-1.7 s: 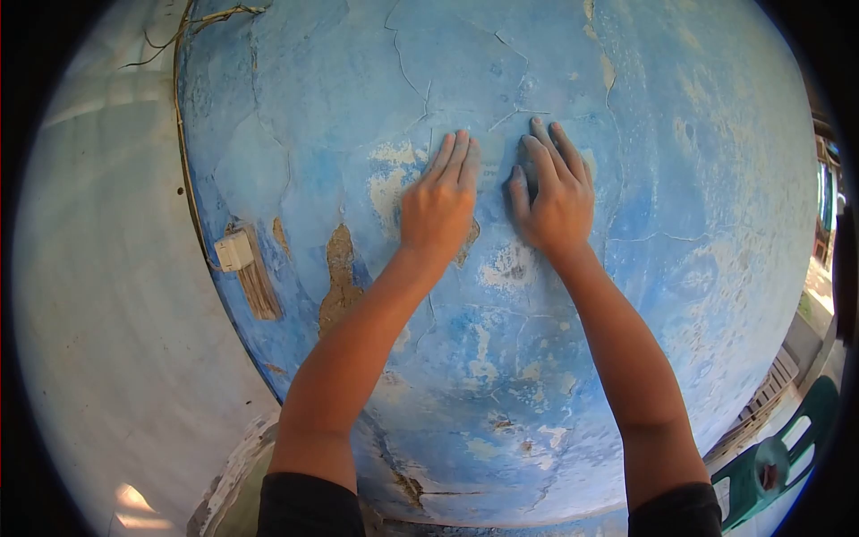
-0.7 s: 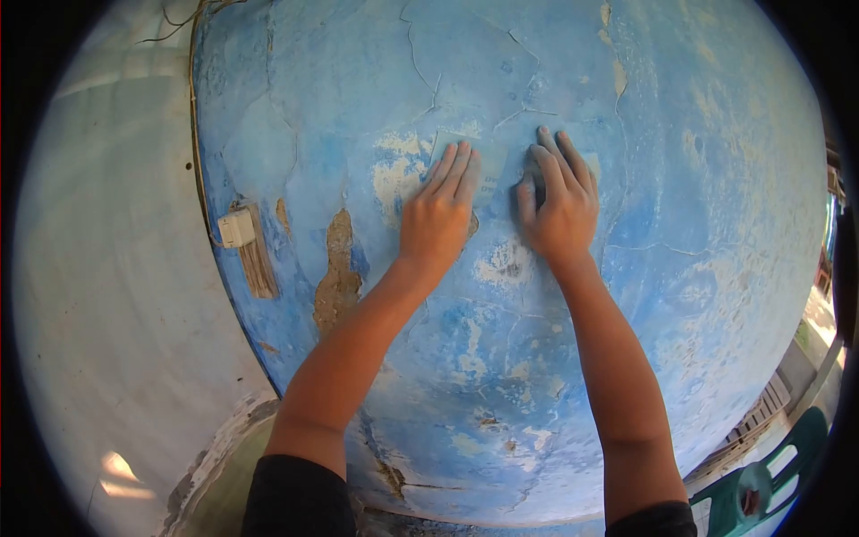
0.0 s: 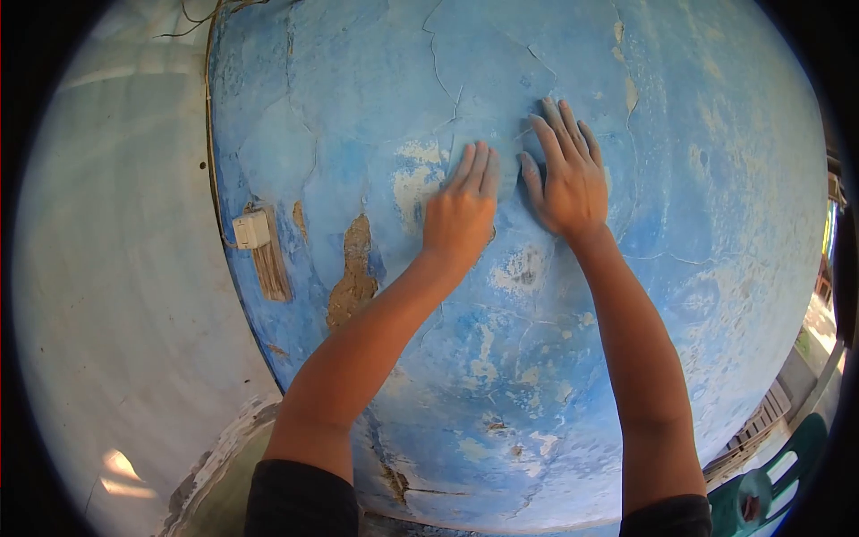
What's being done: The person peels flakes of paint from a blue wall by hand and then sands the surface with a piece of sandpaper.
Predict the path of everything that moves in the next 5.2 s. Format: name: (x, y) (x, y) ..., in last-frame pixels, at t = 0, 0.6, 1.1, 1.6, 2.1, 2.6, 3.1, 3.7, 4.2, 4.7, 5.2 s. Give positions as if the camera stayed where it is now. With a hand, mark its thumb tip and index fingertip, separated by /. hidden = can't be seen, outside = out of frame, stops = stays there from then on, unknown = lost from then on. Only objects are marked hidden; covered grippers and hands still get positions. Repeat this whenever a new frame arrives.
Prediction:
blue-grey sandpaper sheet: (486, 166) (482, 156) (464, 133) (498, 133) (465, 137) (488, 167) (478, 162) (474, 151) (470, 208) (450, 207) (430, 148)
left hand: (464, 178)/(479, 143) (458, 167)/(488, 138) (454, 152)/(471, 121) (468, 146)/(498, 118) (451, 151)/(467, 120) (469, 173)/(485, 146) (455, 172)/(478, 140) (464, 185)/(479, 150) (462, 237)/(472, 206) (436, 223)/(450, 186) (419, 176)/(432, 137)
right hand: (526, 154)/(531, 116) (540, 153)/(542, 126) (545, 161)/(550, 129) (540, 165)/(549, 137) (532, 154)/(532, 126) (538, 155)/(537, 137) (543, 162)/(539, 141) (535, 166)/(536, 146) (524, 171)/(526, 149) (531, 182)/(534, 155) (530, 186)/(531, 165)

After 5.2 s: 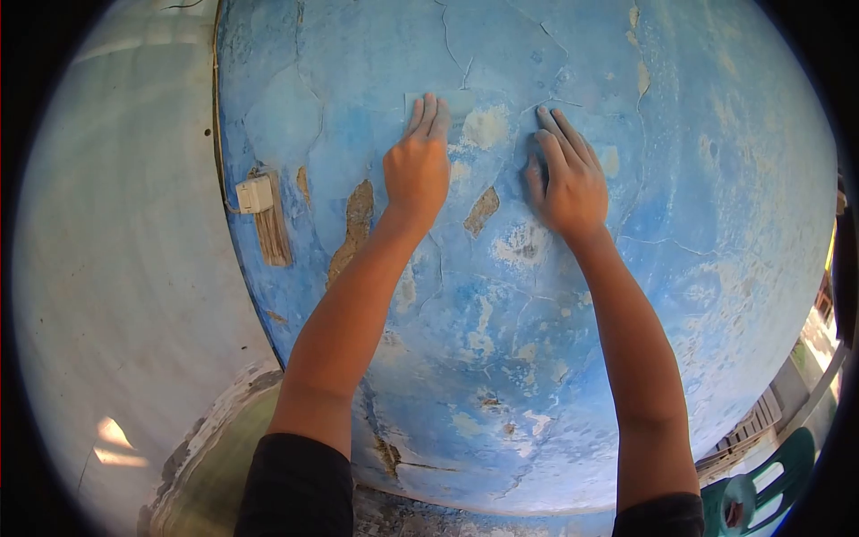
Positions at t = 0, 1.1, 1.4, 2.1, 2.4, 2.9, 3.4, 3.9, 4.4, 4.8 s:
blue-grey sandpaper sheet: (438, 117) (408, 145) (411, 179) (436, 159) (434, 144) (431, 142) (400, 114) (428, 157) (420, 140) (451, 166)
left hand: (425, 144)/(440, 106) (395, 165)/(404, 127) (396, 195)/(404, 162) (415, 171)/(435, 139) (404, 167)/(431, 133) (395, 154)/(422, 121) (387, 138)/(401, 107) (396, 168)/(430, 145) (404, 161)/(418, 127) (426, 178)/(446, 151)
right hand: (537, 160)/(539, 138) (458, 151)/(462, 124) (454, 148)/(461, 122) (454, 148)/(467, 126) (456, 147)/(469, 127) (453, 145)/(468, 123) (457, 146)/(472, 127) (453, 147)/(470, 128) (455, 148)/(472, 129) (470, 133)/(479, 117)

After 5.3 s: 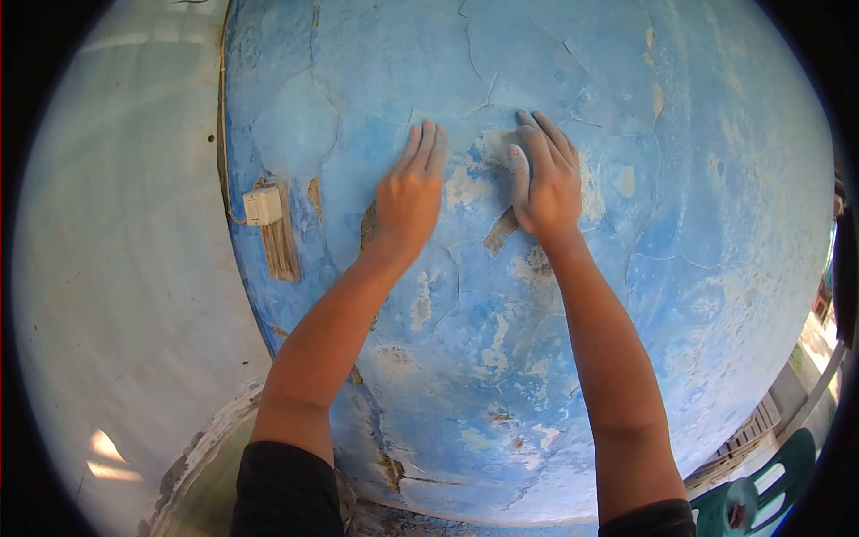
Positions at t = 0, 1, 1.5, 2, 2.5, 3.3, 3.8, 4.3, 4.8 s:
blue-grey sandpaper sheet: (438, 138) (429, 159) (444, 166) (405, 121) (444, 129) (464, 207) (453, 219) (462, 193) (417, 328)
left hand: (425, 169)/(450, 134) (407, 179)/(426, 146) (415, 182)/(436, 150) (383, 145)/(401, 106) (426, 150)/(444, 114) (456, 234)/(465, 206) (432, 240)/(444, 201) (449, 218)/(464, 185) (432, 332)/(435, 318)
right hand: (513, 147)/(521, 132) (496, 159)/(510, 148) (496, 162)/(509, 151) (497, 160)/(510, 152) (498, 162)/(509, 153) (507, 158)/(510, 152) (506, 162)/(511, 154) (498, 164)/(505, 154) (525, 250)/(521, 239)

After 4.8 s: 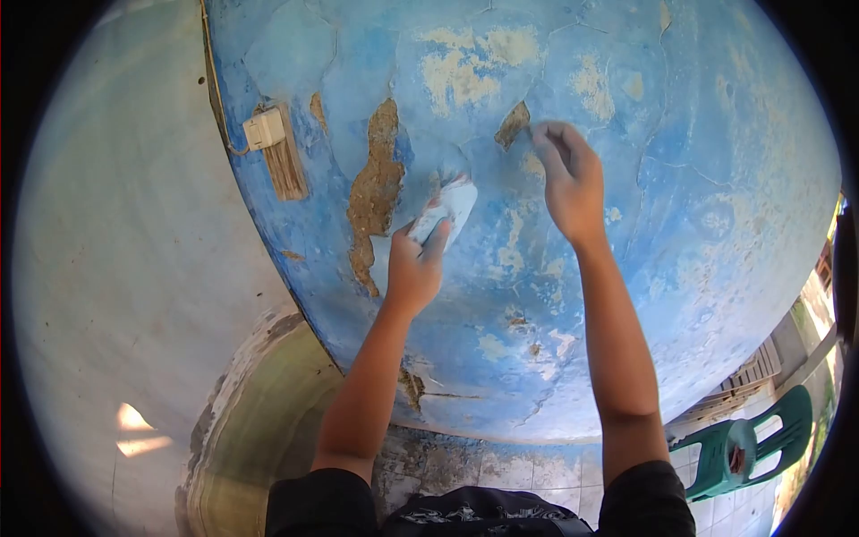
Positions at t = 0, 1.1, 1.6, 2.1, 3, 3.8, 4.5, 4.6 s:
blue-grey sandpaper sheet: (432, 226) (421, 344) (418, 350) (429, 354) (437, 369) (434, 359) (431, 367) (431, 368)
left hand: (448, 227)/(450, 215) (422, 352)/(424, 347) (424, 357)/(425, 356) (432, 357)/(429, 358) (439, 357)/(438, 375) (424, 362)/(426, 363) (423, 353)/(426, 367) (433, 360)/(432, 369)
right hand: (538, 141)/(533, 132) (444, 354)/(451, 352) (447, 351)/(450, 349) (455, 355)/(457, 356) (438, 363)/(445, 374) (447, 352)/(453, 354) (437, 361)/(452, 373) (435, 363)/(449, 374)

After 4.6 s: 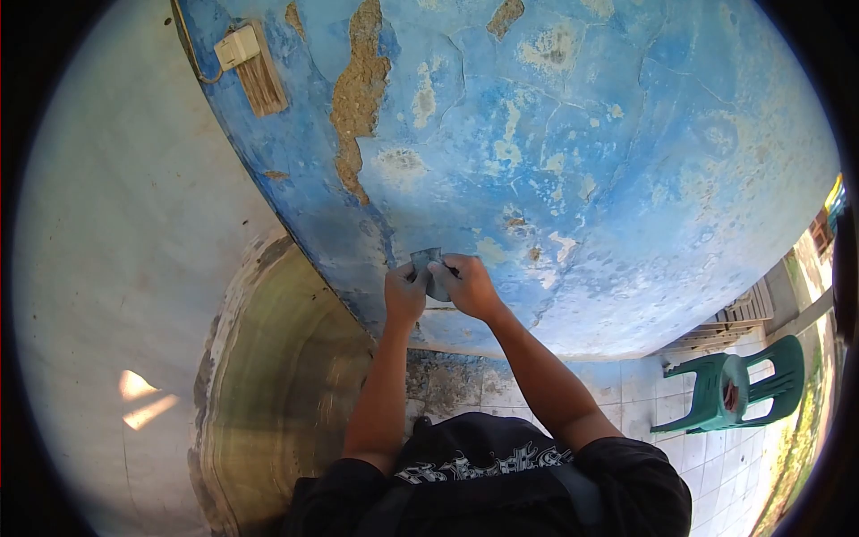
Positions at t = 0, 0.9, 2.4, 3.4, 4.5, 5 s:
blue-grey sandpaper sheet: (429, 273) (426, 255) (418, 267) (447, 165) outside (474, 18)
left hand: (431, 264)/(431, 275) (418, 266)/(417, 262) (399, 257)/(407, 267) (469, 196)/(455, 143) outside (460, 28)/(482, 7)
right hand: (434, 266)/(449, 277) (455, 244)/(455, 252) (431, 277)/(440, 288) (470, 129)/(465, 150) (540, 12)/outside (549, 15)/outside

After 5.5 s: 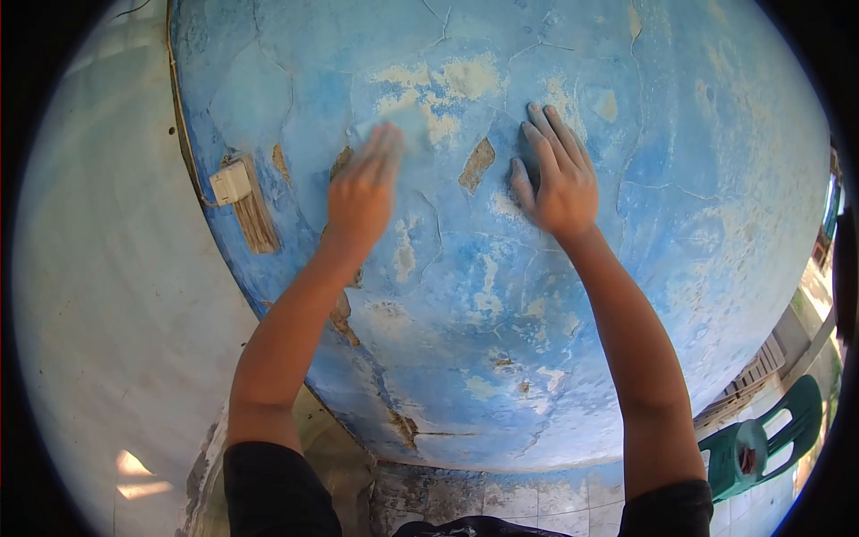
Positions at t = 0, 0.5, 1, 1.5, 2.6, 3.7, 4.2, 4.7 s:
blue-grey sandpaper sheet: (391, 142) (399, 141) (383, 137) (380, 130) (421, 144) (433, 154) (415, 94) (413, 80)
left hand: (388, 164)/(406, 136) (380, 163)/(402, 134) (374, 168)/(387, 132) (383, 164)/(403, 131) (401, 165)/(428, 138) (421, 169)/(436, 139) (404, 124)/(418, 92) (396, 109)/(414, 73)

